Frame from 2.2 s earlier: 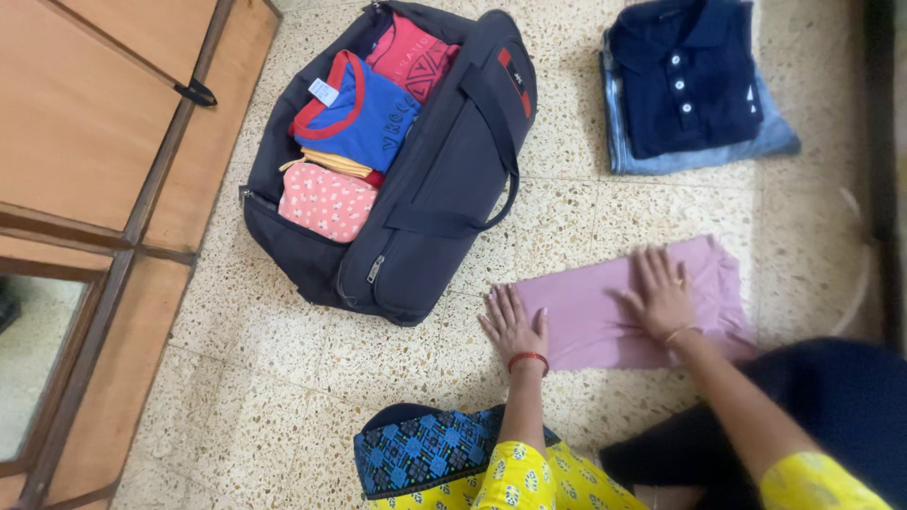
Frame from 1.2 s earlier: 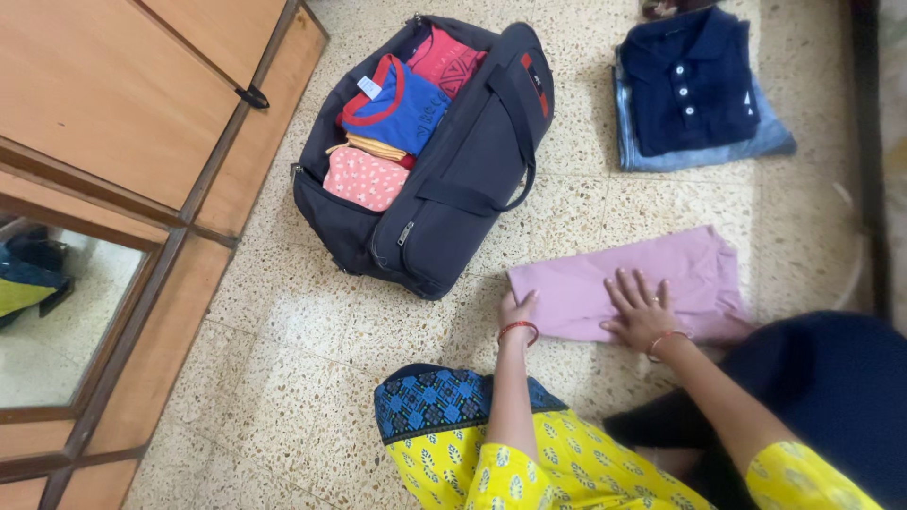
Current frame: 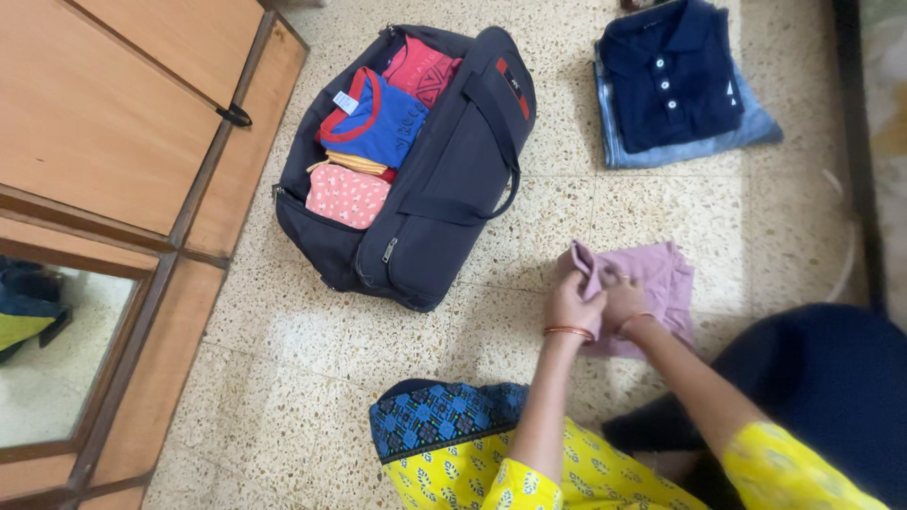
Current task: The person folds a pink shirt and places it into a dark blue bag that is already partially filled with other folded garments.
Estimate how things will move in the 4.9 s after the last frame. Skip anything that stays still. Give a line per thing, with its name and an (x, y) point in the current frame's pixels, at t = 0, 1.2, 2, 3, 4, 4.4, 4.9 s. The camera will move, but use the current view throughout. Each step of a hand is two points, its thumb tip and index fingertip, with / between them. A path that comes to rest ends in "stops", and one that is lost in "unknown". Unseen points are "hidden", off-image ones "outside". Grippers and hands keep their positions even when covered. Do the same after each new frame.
pink t-shirt: (631, 295) (631, 297) (636, 312) (611, 313) (612, 298) stops
left hand: (604, 293)/(596, 277) (592, 262)/(598, 237) (601, 301)/(583, 301) (571, 309)/(546, 308) (561, 319)/(557, 303) (562, 320)/(552, 314) (553, 317)/(551, 323)
right hand: (597, 308)/(591, 282) (650, 275)/(653, 284) (652, 268)/(665, 282) (613, 302)/(630, 262) (676, 275)/(691, 268) (641, 296)/(658, 274) (574, 343)/(561, 307)

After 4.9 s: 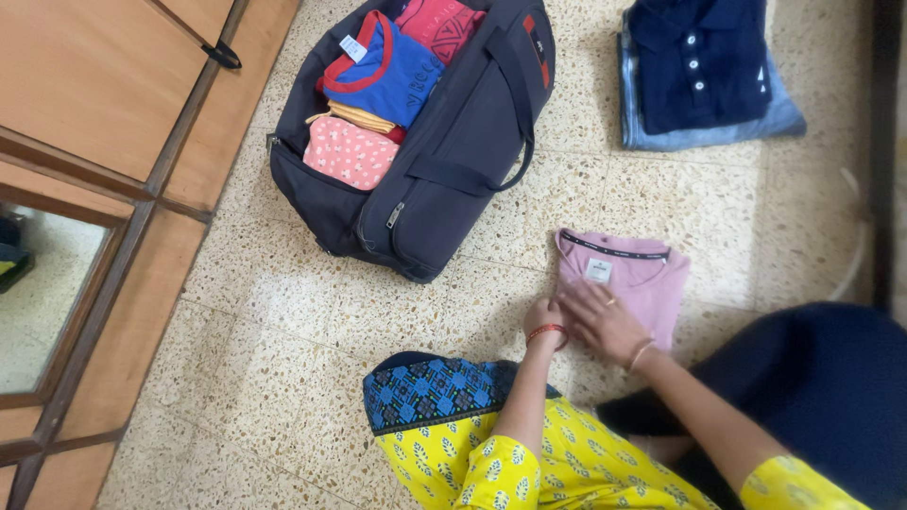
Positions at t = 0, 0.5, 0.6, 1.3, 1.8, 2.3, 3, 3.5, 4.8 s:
left hand: (557, 297)/(554, 303) (558, 302)/(550, 306) (560, 303)/(550, 308) (567, 303)/(557, 314) (568, 304)/(557, 314) (566, 295)/(558, 299) (581, 247)/(569, 249) (565, 235)/(558, 242) (584, 284)/(559, 252)
right hand: (580, 324)/(571, 287) (606, 294)/(631, 254) (625, 284)/(659, 247) (578, 316)/(582, 278) (596, 290)/(612, 250) (595, 297)/(614, 254) (585, 310)/(594, 268) (586, 310)/(594, 266) (592, 313)/(596, 271)

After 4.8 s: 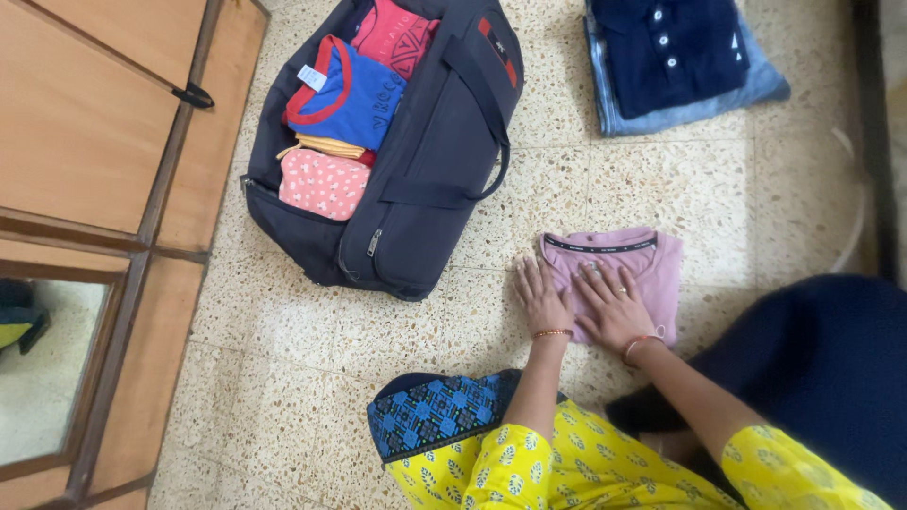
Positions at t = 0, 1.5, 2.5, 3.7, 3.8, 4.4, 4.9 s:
pink t-shirt: (612, 285) (614, 283) (616, 286) (643, 274) (642, 276) (630, 273) (619, 269)
left hand: (568, 286)/(540, 256) (621, 328)/(600, 282) (539, 297)/(533, 277) (583, 306)/(581, 319) (586, 310)/(583, 319) (555, 294)/(554, 302) (516, 283)/(525, 289)
right hand: (578, 317)/(577, 273) (605, 284)/(611, 248) (571, 309)/(583, 264) (593, 290)/(595, 254) (594, 290)/(596, 254) (571, 316)/(566, 276) (604, 283)/(614, 246)

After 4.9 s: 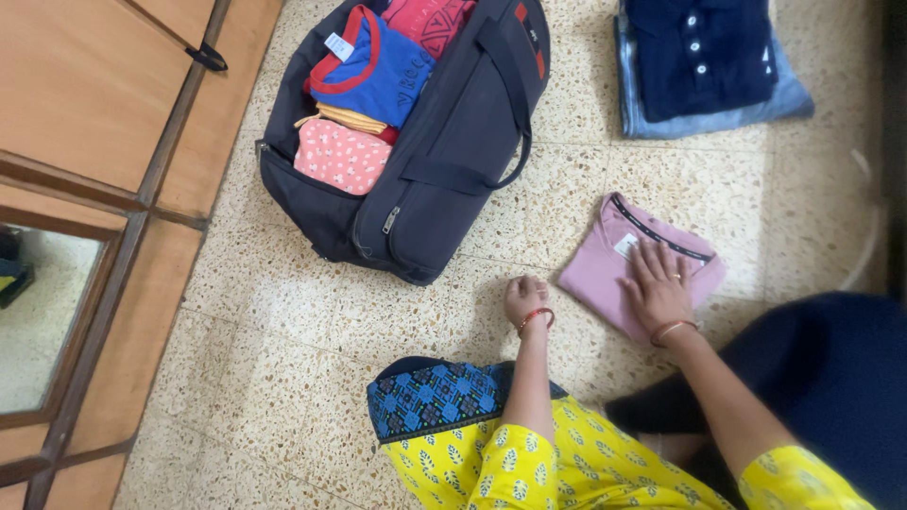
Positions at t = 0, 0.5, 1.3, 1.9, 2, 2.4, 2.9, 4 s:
left hand: (531, 275)/(540, 281) (622, 311)/(608, 272) (612, 301)/(591, 263) (616, 305)/(599, 267) (615, 303)/(591, 265) (623, 316)/(581, 268) (631, 316)/(601, 271) (627, 306)/(598, 270)
right hand: (622, 280)/(635, 244) (630, 276)/(639, 248) (628, 279)/(634, 253) (615, 285)/(623, 255) (606, 292)/(608, 260) (607, 288)/(608, 251) (626, 284)/(630, 248) (619, 280)/(621, 243)

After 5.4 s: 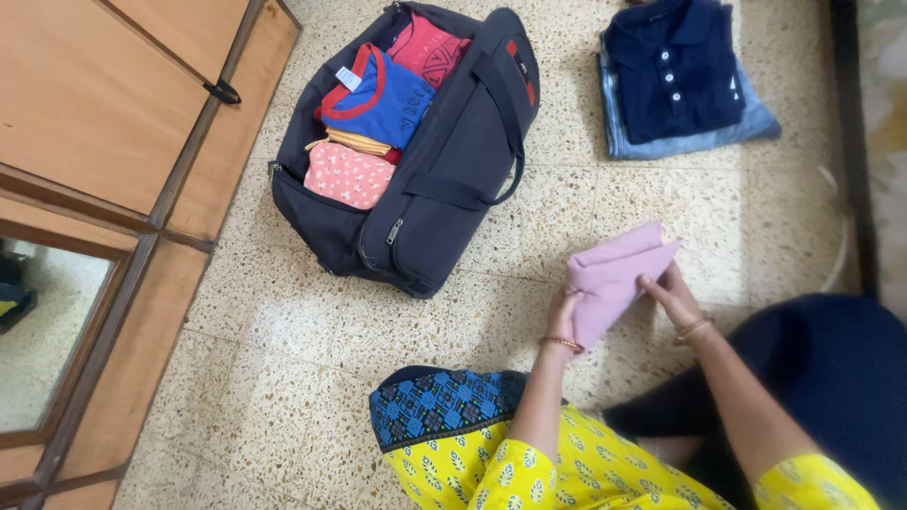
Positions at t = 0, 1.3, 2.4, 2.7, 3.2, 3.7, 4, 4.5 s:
pink t-shirt: (615, 280) (603, 292) (597, 287) (586, 290) (584, 279) (575, 288) (576, 289) (588, 284)
left hand: (580, 293)/(582, 285) (561, 300)/(544, 284) (538, 282)/(532, 262) (509, 296)/(515, 278) (484, 313)/(474, 318) (618, 304)/(608, 264) (604, 258)/(597, 254) (567, 232)/(568, 240)
right hand: (643, 275)/(659, 248) (650, 282)/(679, 256) (646, 278)/(655, 271) (655, 295)/(663, 268) (655, 301)/(650, 248) (693, 266)/(693, 250) (671, 283)/(677, 279) (675, 282)/(679, 278)

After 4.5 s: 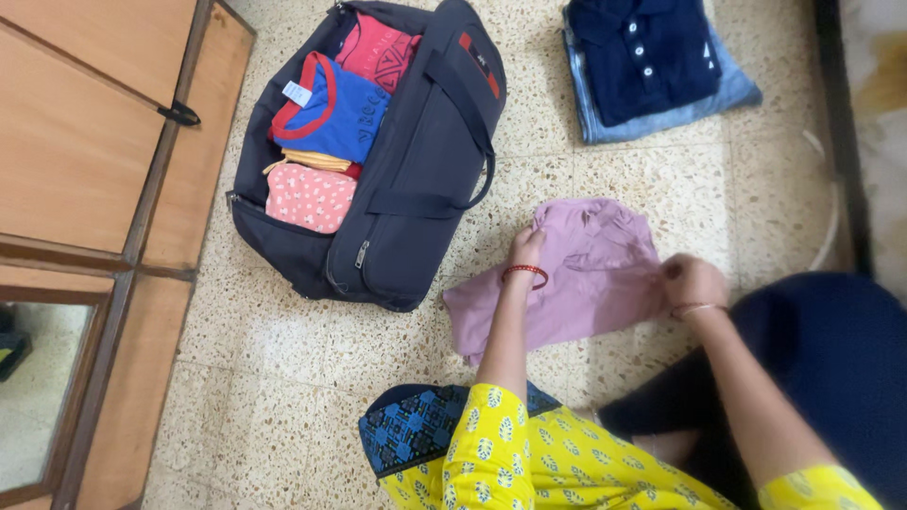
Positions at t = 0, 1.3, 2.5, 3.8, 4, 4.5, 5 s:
left hand: (543, 229)/(546, 237) (541, 226)/(546, 234) (545, 214)/(545, 205) (537, 203)/(536, 196) (538, 203)/(537, 197) stops
right hand: (657, 273)/(661, 268) (614, 231)/(616, 214) (594, 232)/(594, 222) (602, 324)/(593, 339) (593, 286)/(585, 291) (581, 305)/(573, 288) (548, 290)/(543, 275)

